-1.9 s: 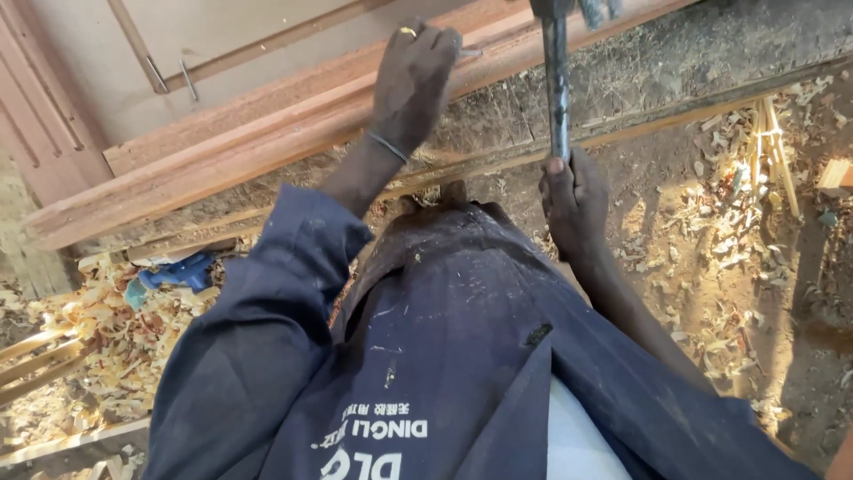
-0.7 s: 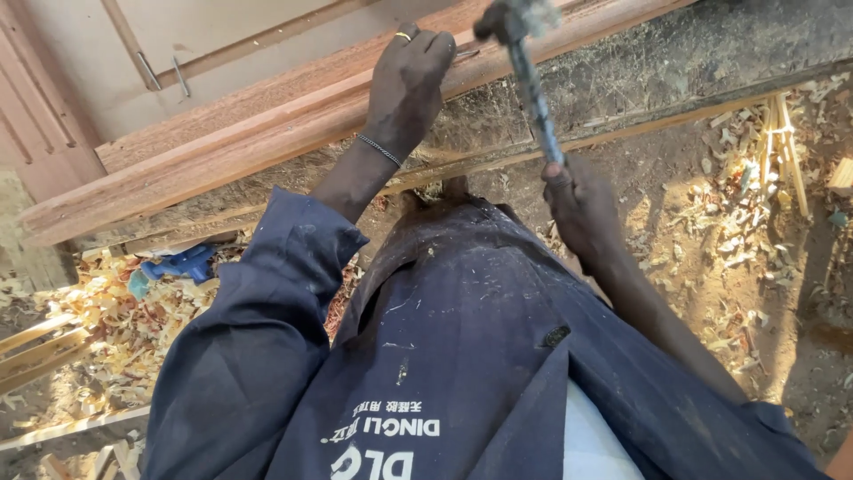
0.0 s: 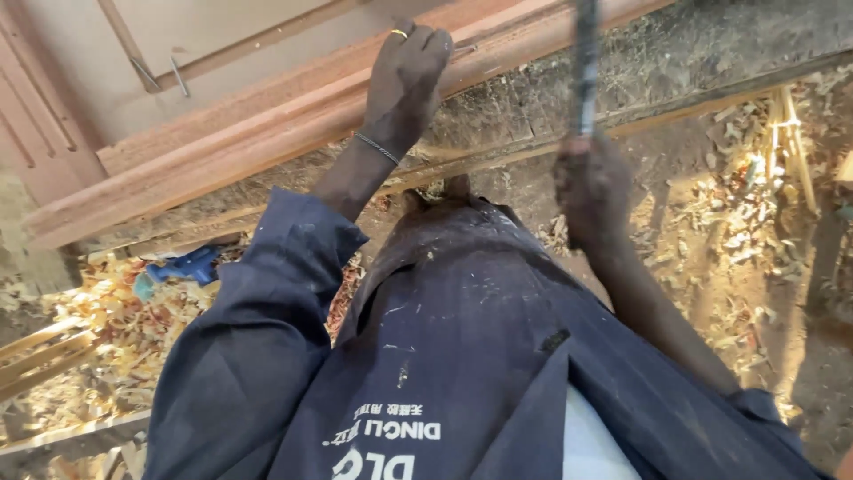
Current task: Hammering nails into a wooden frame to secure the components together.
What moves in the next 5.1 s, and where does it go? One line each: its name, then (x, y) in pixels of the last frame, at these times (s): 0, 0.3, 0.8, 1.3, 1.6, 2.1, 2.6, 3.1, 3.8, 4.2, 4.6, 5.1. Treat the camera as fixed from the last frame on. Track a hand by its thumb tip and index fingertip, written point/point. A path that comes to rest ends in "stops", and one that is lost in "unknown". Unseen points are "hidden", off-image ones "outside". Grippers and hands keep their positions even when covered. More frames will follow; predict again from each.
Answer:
claw hammer: (584, 87) (695, 87) (677, 88) (810, 25) outside outside (756, 16) outside outside (753, 28) (827, 13) (737, 36)
steel nail: (460, 48) (462, 44) (465, 14) hidden hidden hidden outside outside outside outside outside outside
left hand: (409, 65)/(436, 60) (412, 57)/(437, 63) (448, 24)/(446, 28) outside outside outside outside outside outside outside outside outside
right hand: (584, 135)/(558, 154) (607, 149)/(587, 163) (655, 146)/(624, 165) (797, 84)/(761, 108) outside/(825, 47) (809, 33)/(769, 66) (752, 75)/(719, 101) outside/(810, 67) outside (754, 72)/(724, 102) (812, 63)/(780, 91) (753, 80)/(734, 104)

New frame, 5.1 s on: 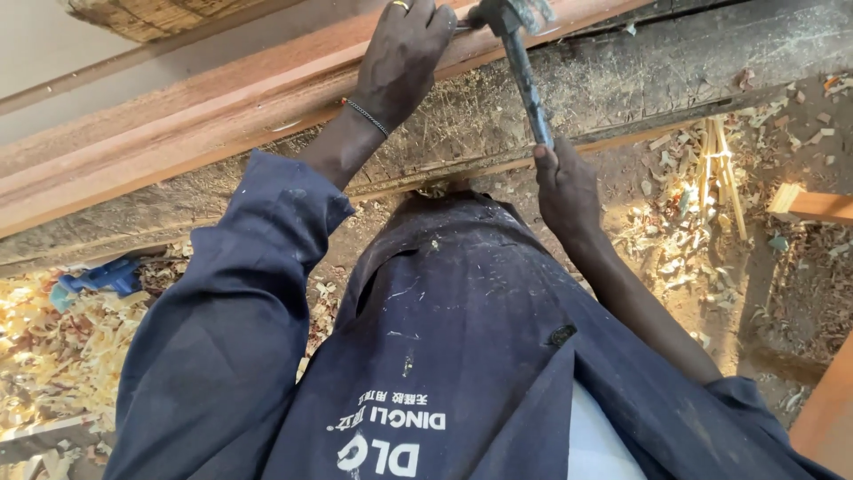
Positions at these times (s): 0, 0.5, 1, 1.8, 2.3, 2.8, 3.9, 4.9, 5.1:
claw hammer: (530, 99) (531, 99) (621, 42) (612, 36) (547, 71) (527, 90) (606, 100) (691, 14) (722, 25)
left hand: (426, 19)/(440, 26) (432, 19)/(439, 33) (431, 24)/(434, 15) (410, 27)/(437, 19) (417, 18)/(435, 24) (416, 13)/(434, 24) outside outside outside
right hand: (542, 144)/(542, 162) (542, 150)/(539, 163) (610, 96)/(585, 123) (608, 86)/(589, 116) (556, 128)/(548, 155) (540, 141)/(538, 156) (583, 166)/(566, 186) (664, 95)/(656, 116) (685, 106)/(673, 124)

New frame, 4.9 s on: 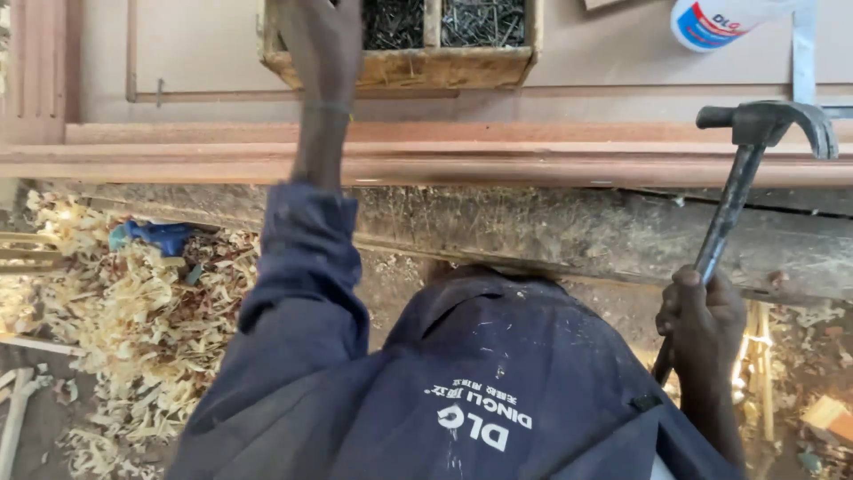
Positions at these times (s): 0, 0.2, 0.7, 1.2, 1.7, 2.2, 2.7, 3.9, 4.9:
claw hammer: (724, 220) (750, 237) (731, 291) (765, 279) (789, 257) (838, 257) (823, 244) (770, 227) outside
steel nail: hidden hidden hidden outside (716, 169) (739, 156) (725, 156) stops
left hand: (335, 6)/(340, 21) (288, 3)/(299, 5) outside outside (724, 172)/(725, 161) (723, 168)/(724, 165) (712, 147)/(703, 149) (708, 144)/(706, 152) (712, 138)/(694, 161)
right hand: (688, 275)/(677, 289) (706, 290)/(692, 301) (692, 329)/(675, 339) (731, 312)/(708, 318) (766, 299)/(736, 302) (817, 299)/(787, 303) (827, 293)/(791, 300) (770, 275)/(758, 286) outside

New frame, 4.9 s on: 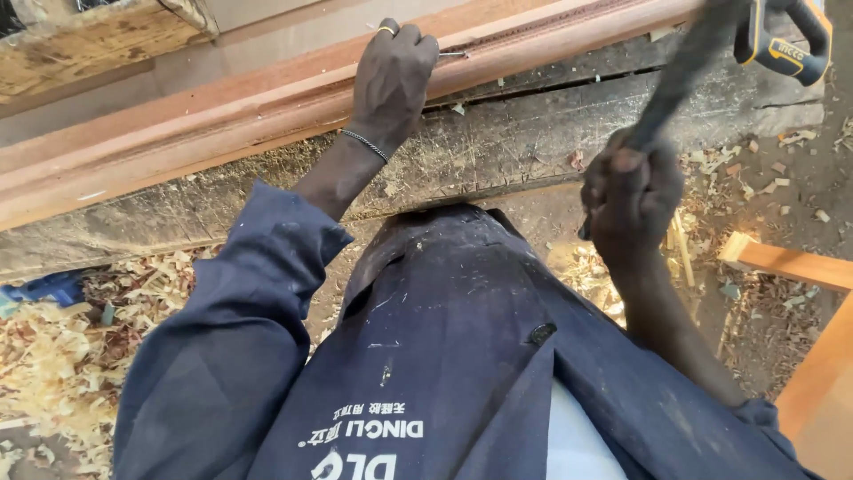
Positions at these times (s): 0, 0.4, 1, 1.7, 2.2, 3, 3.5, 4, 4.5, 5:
claw hammer: (673, 87) (558, 111) (615, 91) (585, 85) (531, 94) (647, 144) (524, 117) (507, 127) (516, 136) (727, 95)
steel nail: (450, 55) (450, 55) (449, 59) (447, 57) (425, 26) (423, 34) (441, 59) (443, 57) (443, 57) outside
left hand: (423, 40)/(419, 72) (409, 48)/(417, 65) (412, 47)/(417, 59) (422, 54)/(427, 58) (402, 44)/(402, 34) (409, 51)/(403, 38) (411, 58)/(414, 61) (406, 55)/(421, 58) (399, 57)/(417, 59) (484, 10)/(485, 17)
right hand: (626, 151)/(607, 167) (562, 172)/(556, 196) (581, 159)/(573, 173) (583, 151)/(572, 169) (545, 151)/(539, 168) (559, 167)/(558, 155) (516, 167)/(510, 181) (507, 175)/(510, 191) (515, 181)/(510, 202) (697, 154)/(668, 176)

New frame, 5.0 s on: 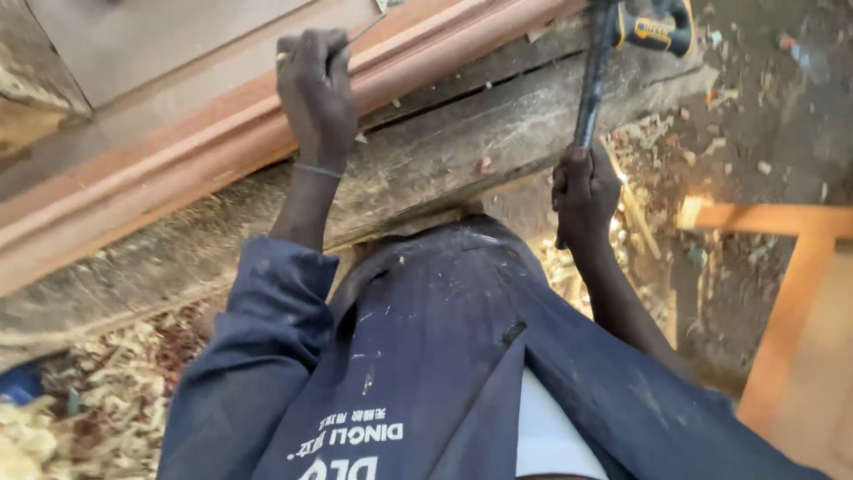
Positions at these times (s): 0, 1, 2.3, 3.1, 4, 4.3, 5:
claw hammer: (590, 96) (599, 75) (667, 26) (722, 1) (639, 57) (685, 16) outside
steel nail: (365, 29) outside (542, 1) outside (547, 0) outside outside
left hand: (343, 60)/(344, 66) outside (495, 15)/outside (496, 13)/(520, 10) (507, 10)/(524, 6) (495, 19)/(528, 3) (507, 5)/(523, 6)
right hand: (579, 155)/(563, 179) (608, 114)/(601, 133) (670, 77)/(647, 111) (712, 59)/(697, 83) (661, 98)/(659, 115) (683, 57)/(665, 92) (768, 23)/(726, 56)

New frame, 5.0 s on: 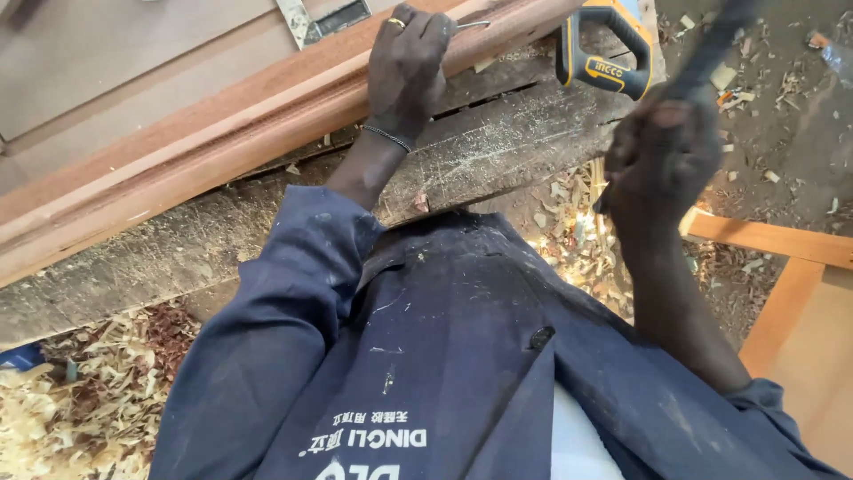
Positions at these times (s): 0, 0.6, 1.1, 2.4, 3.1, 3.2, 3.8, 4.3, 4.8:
claw hammer: (704, 56) (676, 50) (624, 77) (614, 66) (626, 67) (647, 53) (631, 65) (629, 63) (632, 50)
steel nail: (471, 25) (473, 20) hidden hidden hidden outside outside stops
left hand: (427, 30)/(444, 33) (424, 32)/(442, 25) (466, 19)/(502, 0) outside outside outside (501, 2)/outside (502, 0)/(501, 2) outside/(501, 10)
right hand: (663, 110)/(633, 128) (648, 103)/(619, 114) (620, 130)/(601, 156) (621, 120)/(618, 149) (631, 110)/(627, 143) (643, 107)/(628, 139) (633, 124)/(617, 157) (633, 121)/(615, 151) (636, 111)/(624, 141)

